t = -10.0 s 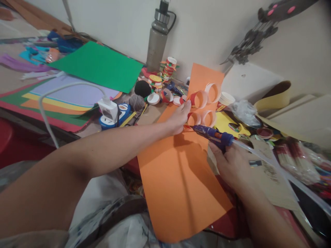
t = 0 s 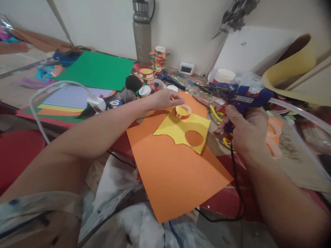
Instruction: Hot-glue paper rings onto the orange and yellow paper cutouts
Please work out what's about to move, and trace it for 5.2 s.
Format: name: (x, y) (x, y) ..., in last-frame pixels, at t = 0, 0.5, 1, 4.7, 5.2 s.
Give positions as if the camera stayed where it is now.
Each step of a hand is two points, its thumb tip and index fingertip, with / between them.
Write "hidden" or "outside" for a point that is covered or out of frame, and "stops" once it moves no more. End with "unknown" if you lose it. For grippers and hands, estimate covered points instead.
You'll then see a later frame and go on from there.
red and white paper ring: (183, 112) (183, 118) (175, 126) (179, 117) (180, 118)
left hand: (183, 104)/(179, 106) (176, 125)/(186, 113) (166, 134)/(180, 122) (179, 127)/(182, 111) (177, 125)/(179, 113)

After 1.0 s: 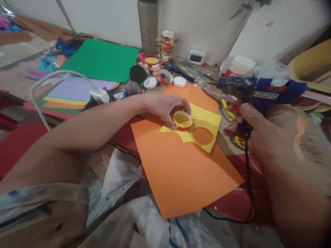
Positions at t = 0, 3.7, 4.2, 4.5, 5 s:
blue hot glue gun: (261, 94) hidden hidden (235, 88) (226, 98)
red and white paper ring: (182, 121) (186, 111) stops
left hand: (172, 130)/(187, 117) (186, 123)/(190, 105) (184, 121)/(186, 107) stops

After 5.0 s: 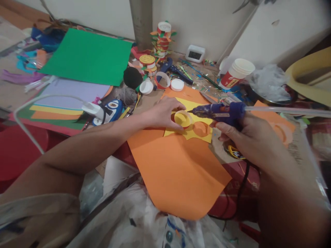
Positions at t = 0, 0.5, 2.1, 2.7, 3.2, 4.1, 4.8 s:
blue hot glue gun: (223, 112) (217, 114) (202, 117) stops
right hand: (212, 119)/(222, 130) (208, 123)/(217, 126) (201, 127)/(200, 122) (202, 128)/(202, 121) (198, 127)/(199, 121) (201, 127)/(202, 121) (199, 127)/(200, 124)

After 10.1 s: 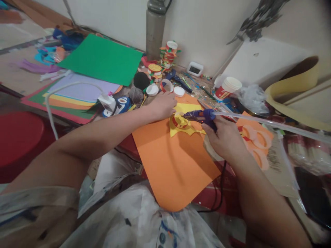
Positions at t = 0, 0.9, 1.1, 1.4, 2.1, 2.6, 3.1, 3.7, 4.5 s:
left hand: (174, 111)/(172, 108) (171, 115)/(182, 110) (175, 118)/(182, 111) (180, 121)/(180, 115) (181, 123)/(180, 116) (180, 122)/(179, 116) (180, 122)/(181, 114) (180, 122)/(181, 114) (180, 114)/(181, 110)
right hand: (201, 124)/(202, 124) (204, 125)/(206, 129) (204, 126)/(204, 128) (202, 126)/(201, 126) (199, 124)/(200, 123) (200, 124)/(201, 124) (197, 124)/(198, 123) (198, 124)/(198, 122) (202, 123)/(203, 123)

